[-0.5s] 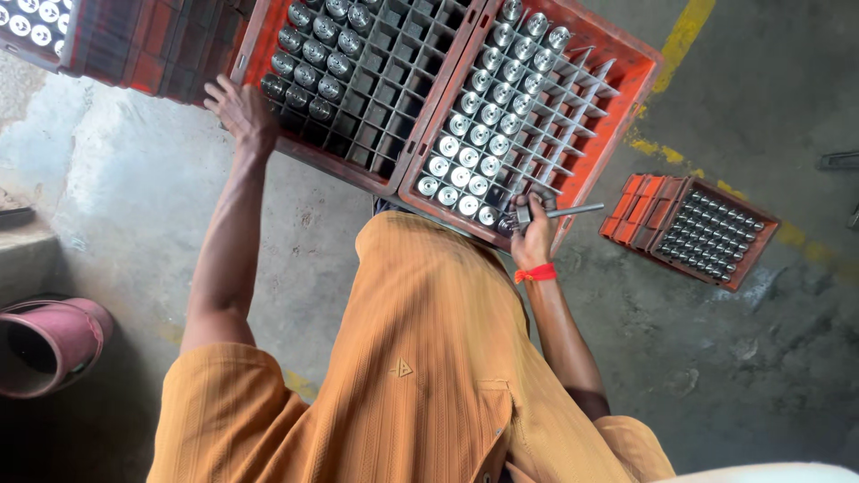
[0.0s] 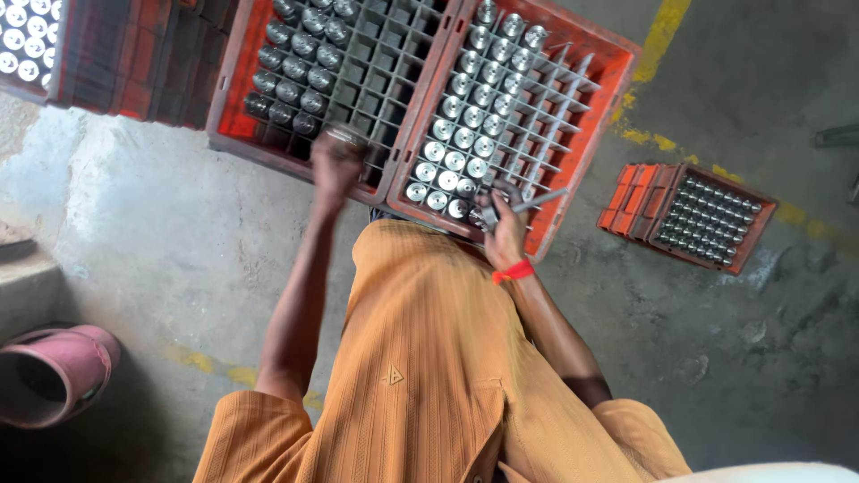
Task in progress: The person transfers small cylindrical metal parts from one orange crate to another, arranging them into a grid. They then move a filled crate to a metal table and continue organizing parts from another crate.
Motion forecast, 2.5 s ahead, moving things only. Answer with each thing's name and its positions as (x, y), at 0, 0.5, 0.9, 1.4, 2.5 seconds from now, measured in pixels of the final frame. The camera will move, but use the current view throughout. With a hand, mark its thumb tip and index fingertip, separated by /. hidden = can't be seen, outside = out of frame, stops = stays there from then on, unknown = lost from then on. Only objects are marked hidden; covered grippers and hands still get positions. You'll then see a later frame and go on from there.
metal gauge tool with rod handle: (517, 208) (527, 212) (584, 224) (569, 231) (533, 214)
cylindrical metal part: (345, 140) (482, 226) (499, 232) (520, 239) hidden
cylindrical metal part: (305, 125) (305, 125) (305, 125) (305, 125) (483, 230)
left hand: (360, 155)/(355, 140) (486, 244)/(481, 226) (482, 248)/(514, 232) (316, 135)/(308, 118) (486, 245)/(481, 226)
right hand: (495, 188)/(496, 181) (503, 191)/(504, 186) (572, 200)/(576, 193) (556, 208)/(559, 202) (509, 195)/(511, 190)

